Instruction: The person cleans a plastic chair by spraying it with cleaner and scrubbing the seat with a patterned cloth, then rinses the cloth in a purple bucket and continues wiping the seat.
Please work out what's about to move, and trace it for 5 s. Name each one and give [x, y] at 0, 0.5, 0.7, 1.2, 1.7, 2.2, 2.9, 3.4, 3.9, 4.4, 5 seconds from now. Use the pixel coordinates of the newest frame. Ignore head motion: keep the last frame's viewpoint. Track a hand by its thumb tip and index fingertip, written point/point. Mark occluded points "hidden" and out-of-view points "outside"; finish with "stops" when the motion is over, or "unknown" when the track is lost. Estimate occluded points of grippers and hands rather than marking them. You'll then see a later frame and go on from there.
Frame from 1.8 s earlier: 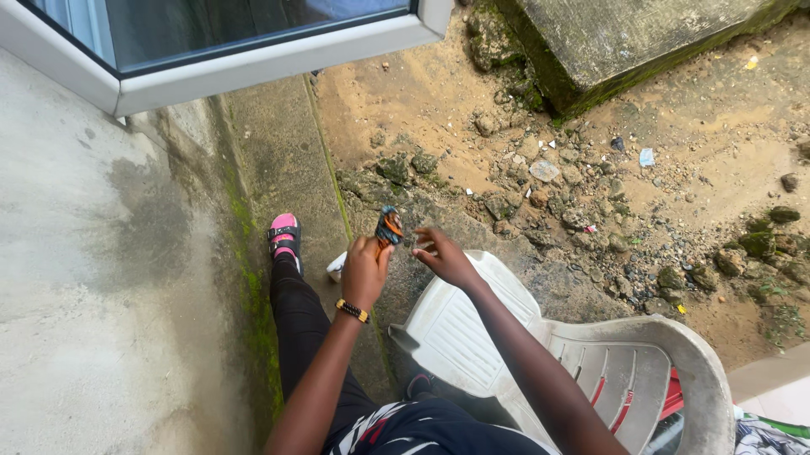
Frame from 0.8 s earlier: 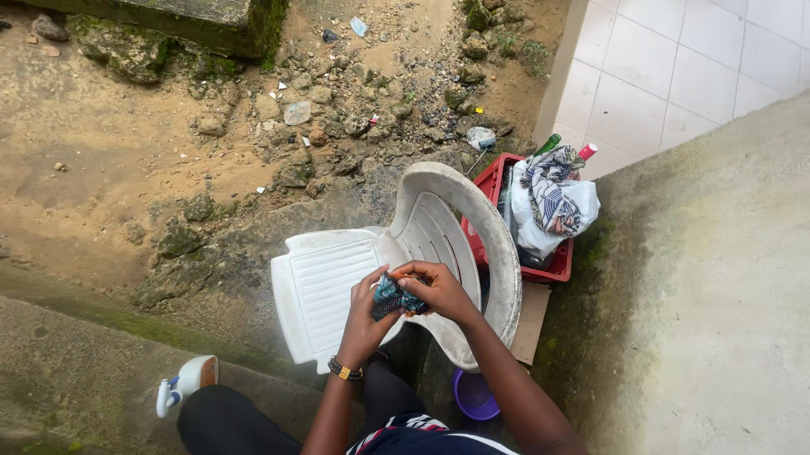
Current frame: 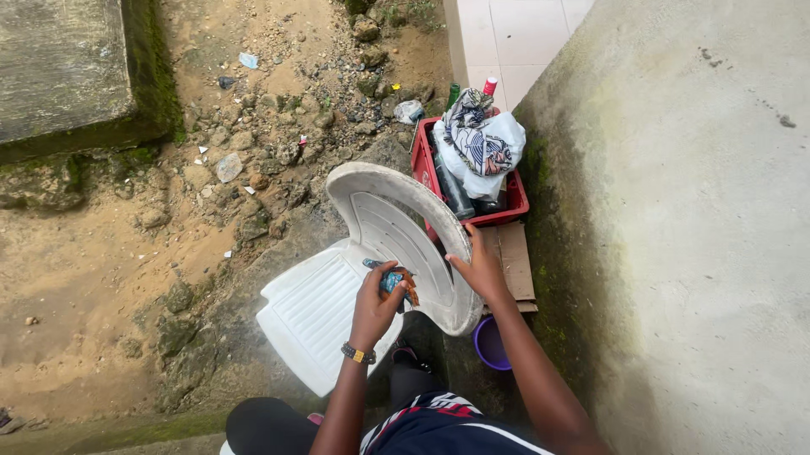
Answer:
orange and blue patterned cloth: [396, 282] [407, 255] [414, 243] [441, 249] [419, 257] [423, 236] [384, 353] [377, 417] outside [572, 374] [555, 407]
left hand: [404, 284]/[394, 263] [451, 251]/[462, 212] [453, 251]/[461, 213] [451, 266]/[448, 220] [459, 251]/[480, 227] [463, 245]/[477, 226] [377, 359]/[376, 316] [326, 447]/[324, 420] [411, 398]/[409, 399] [518, 383]/[503, 379] [563, 430]/[571, 417]
right hand: [448, 256]/[472, 220] [460, 257]/[472, 232] [456, 254]/[467, 244] [462, 253]/[474, 244] [463, 257]/[474, 245] [468, 258]/[480, 264] [395, 411]/[383, 313] [415, 418]/[406, 398] [577, 446]/[569, 416] [644, 349]/[626, 356] [549, 429]/[560, 375]

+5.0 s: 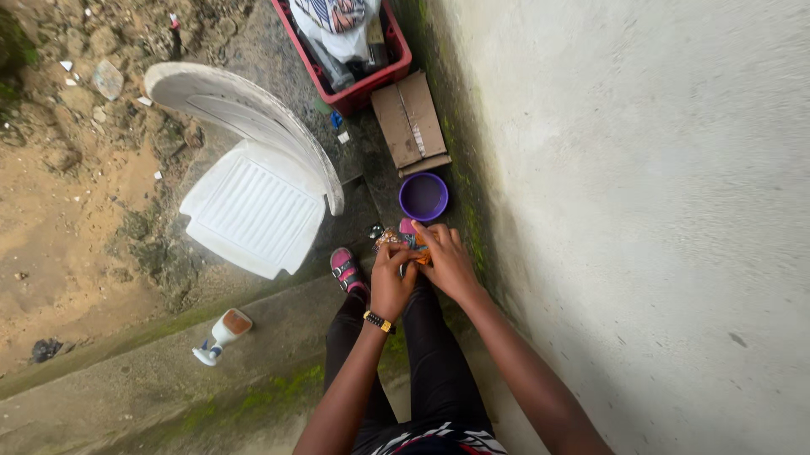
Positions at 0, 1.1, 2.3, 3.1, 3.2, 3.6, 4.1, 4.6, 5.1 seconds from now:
orange and blue patterned cloth: [413, 249] [446, 246] [438, 242] [405, 242] [390, 252] [301, 279] [266, 256] [237, 238] [272, 190]
left hand: [413, 263]/[417, 252] [423, 244]/[420, 247] [428, 240]/[432, 242] [379, 241]/[390, 238] [362, 253]/[373, 248] [290, 285]/[282, 279] [235, 290]/[229, 285] [238, 279]/[221, 277] [236, 275]/[215, 273]
right hand: [422, 265]/[417, 224] [426, 253]/[428, 246] [438, 237]/[439, 236] [400, 235]/[395, 236] [381, 250]/[378, 249] [290, 283]/[290, 283] [254, 235]/[269, 241] [249, 239]/[231, 231] [270, 210]/[262, 194]

